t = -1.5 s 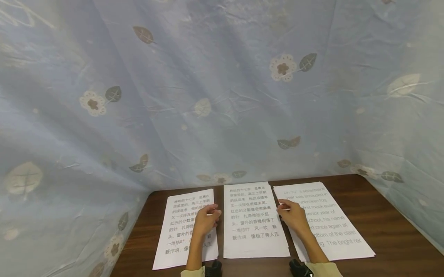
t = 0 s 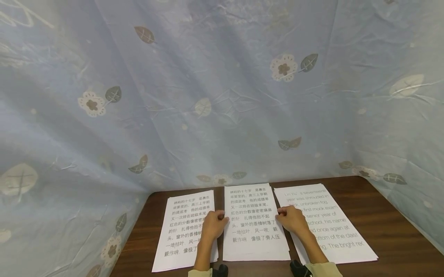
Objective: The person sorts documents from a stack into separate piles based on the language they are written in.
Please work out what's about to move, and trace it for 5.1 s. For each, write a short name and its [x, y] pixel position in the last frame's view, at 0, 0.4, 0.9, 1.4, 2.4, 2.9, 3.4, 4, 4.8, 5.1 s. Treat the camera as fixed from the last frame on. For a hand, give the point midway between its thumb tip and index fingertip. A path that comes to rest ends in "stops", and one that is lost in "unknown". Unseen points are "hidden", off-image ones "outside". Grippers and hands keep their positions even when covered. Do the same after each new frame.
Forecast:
white sheet with Chinese text: [253, 220] [253, 218] [252, 217] [253, 215] [243, 214] [239, 215] [234, 216] [224, 219] [208, 222] [204, 222]
left hand: [226, 214] [227, 213] [226, 212] [226, 210] [217, 210] [213, 211] [208, 213] [198, 215] [183, 219] [178, 220]
right hand: [277, 213] [276, 212] [276, 211] [275, 208] [267, 207] [263, 208] [258, 209] [248, 212] [233, 214] [229, 216]

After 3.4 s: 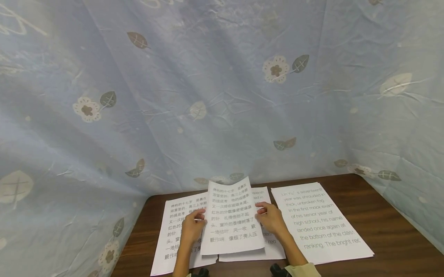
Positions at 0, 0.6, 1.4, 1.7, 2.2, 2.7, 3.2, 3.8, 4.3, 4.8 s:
white sheet with Chinese text: [231, 217] [221, 220] [206, 223] [202, 224] [194, 227] [190, 228] stops
left hand: [205, 215] [196, 218] [180, 222] [176, 223] [169, 225] [163, 228] [160, 230] [161, 230] [160, 229] [161, 226]
right hand: [255, 210] [245, 213] [231, 216] [227, 217] [218, 220] [215, 222] stops

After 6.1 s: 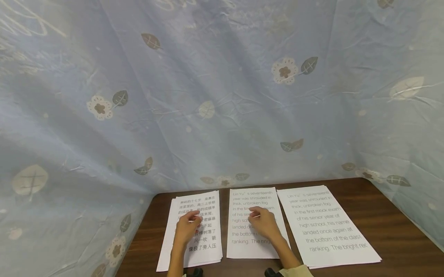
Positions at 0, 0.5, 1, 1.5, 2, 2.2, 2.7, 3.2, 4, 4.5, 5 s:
white sheet with English text: [257, 221] [257, 221] [257, 221] [257, 221] [256, 221] [255, 220] [254, 220] [255, 220] [259, 218] [274, 218] [289, 218]
left hand: [201, 214] [217, 211] [226, 211] [228, 213] [230, 216] [230, 216] [228, 215] [228, 214] [231, 214] [246, 214] [260, 213]
right hand: [249, 213] [268, 210] [282, 211] [282, 214] [280, 216] [280, 215] [278, 214] [278, 212] [283, 209] [297, 209] [313, 208]

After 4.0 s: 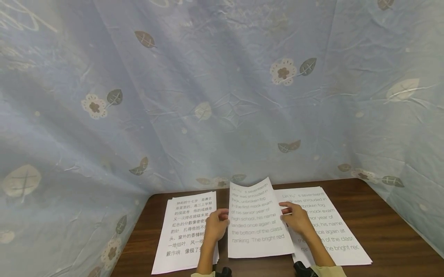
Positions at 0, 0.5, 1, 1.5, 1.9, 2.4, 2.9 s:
white sheet with English text: [256, 219] [271, 219] [287, 219] [301, 221] [309, 221] [314, 221] [316, 222]
left hand: [229, 215] [243, 215] [257, 214] [271, 215] [278, 215] [283, 215] [283, 216]
right hand: [280, 210] [293, 209] [310, 209] [325, 211] [334, 212] [339, 212] [339, 213]

